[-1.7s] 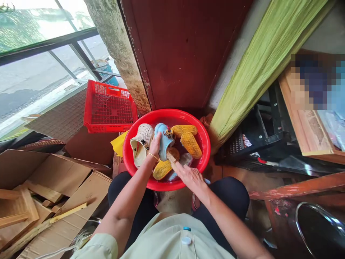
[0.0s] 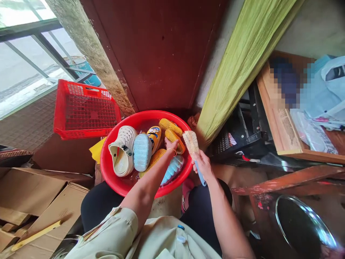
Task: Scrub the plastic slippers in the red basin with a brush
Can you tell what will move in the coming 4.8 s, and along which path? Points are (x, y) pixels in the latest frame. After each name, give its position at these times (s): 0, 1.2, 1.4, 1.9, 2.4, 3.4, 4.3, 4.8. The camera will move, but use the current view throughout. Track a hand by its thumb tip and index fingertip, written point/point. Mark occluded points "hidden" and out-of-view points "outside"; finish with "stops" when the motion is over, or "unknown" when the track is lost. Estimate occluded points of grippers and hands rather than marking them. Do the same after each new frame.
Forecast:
scrub brush with blue handle: (194, 151) (166, 164) (172, 157) (172, 156) (185, 148) (182, 151) (171, 160) (166, 158)
light blue child's slipper: (172, 170) (172, 170) (172, 170) (172, 170) (172, 170) (167, 163) hidden hidden
yellow plastic slipper: hidden (156, 147) (159, 149) (146, 138) (132, 132) (137, 141) stops
right hand: (194, 153)/(192, 153) (170, 175)/(169, 165) (172, 157)/(171, 150) (179, 171)/(178, 161) (187, 159)/(188, 150) (183, 160)/(185, 152) (176, 172)/(177, 161) (174, 172)/(173, 161)

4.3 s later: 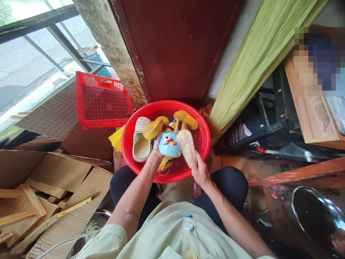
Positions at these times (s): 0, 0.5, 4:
scrub brush with blue handle: (187, 147) (183, 144) (208, 157)
yellow slipper with teal trim: (186, 119) (186, 119) (179, 115)
right hand: (192, 158)/(192, 149) (191, 158)/(189, 148) (203, 171)/(207, 161)

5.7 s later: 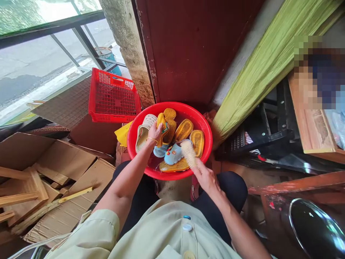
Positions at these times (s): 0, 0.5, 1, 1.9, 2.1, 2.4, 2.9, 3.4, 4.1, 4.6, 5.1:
scrub brush with blue handle: (190, 155) (221, 145) (209, 137) (205, 128) (193, 148) (188, 151) (194, 154) (212, 145) (192, 134) (184, 147) (181, 149)
yellow cartoon sandal with blue insole: (197, 142) (198, 143) (191, 139) (177, 139) (174, 139) (182, 141) (172, 127) (170, 130) (170, 130) hidden hidden
yellow cartoon sandal with blue insole: (184, 130) (184, 130) (184, 130) (184, 130) (184, 130) (184, 130) (184, 130) (191, 125) (186, 132) (180, 132) (178, 130)
left hand: (161, 124)/(160, 120) (203, 136)/(197, 135) (196, 138)/(194, 131) unknown
right hand: (194, 168)/(194, 160) (223, 146)/(220, 151) (208, 147)/(210, 141) (202, 140)/(203, 133) (197, 159)/(197, 148) (191, 160)/(184, 149) (198, 166)/(197, 157) (214, 147)/(211, 145) (196, 146)/(196, 137) (189, 165)/(186, 152) (187, 164)/(181, 153)

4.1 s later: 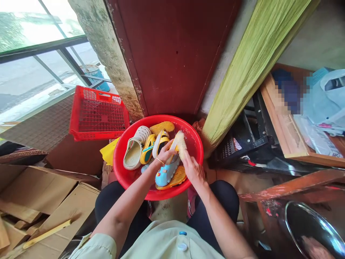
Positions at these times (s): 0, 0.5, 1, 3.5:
scrub brush with blue handle: (182, 146) (174, 161) (171, 163) (153, 149)
light blue child's slipper: (167, 172) (167, 172) (167, 172) (156, 167)
yellow cartoon sandal with blue insole: (174, 146) (167, 148) (165, 146) (174, 153)
left hand: (176, 151)/(175, 140) (163, 143)/(170, 144) (164, 144)/(163, 138) (160, 153)/(163, 156)
right hand: (186, 159)/(186, 149) (180, 180)/(177, 166) (178, 180)/(171, 168) (162, 167)/(163, 153)

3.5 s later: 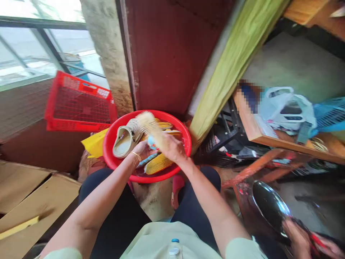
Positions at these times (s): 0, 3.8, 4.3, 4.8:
scrub brush with blue handle: (152, 129) hidden (179, 114) (172, 120)
light blue child's slipper: (149, 153) (162, 137) (165, 138) (150, 143)
left hand: (156, 137)/(158, 141) (166, 141)/(165, 141) unknown

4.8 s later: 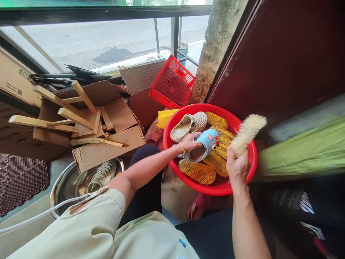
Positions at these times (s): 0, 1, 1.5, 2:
scrub brush with blue handle: (246, 135) (216, 151) (202, 159) (209, 152)
light blue child's slipper: (203, 145) (207, 131) (202, 133) hidden
left hand: (203, 147)/(205, 136) (215, 144)/(203, 127) (208, 131)/(205, 119) unknown
right hand: (226, 149)/(233, 146) (207, 151)/(205, 149) (205, 164)/(200, 155) (210, 160)/(206, 154)

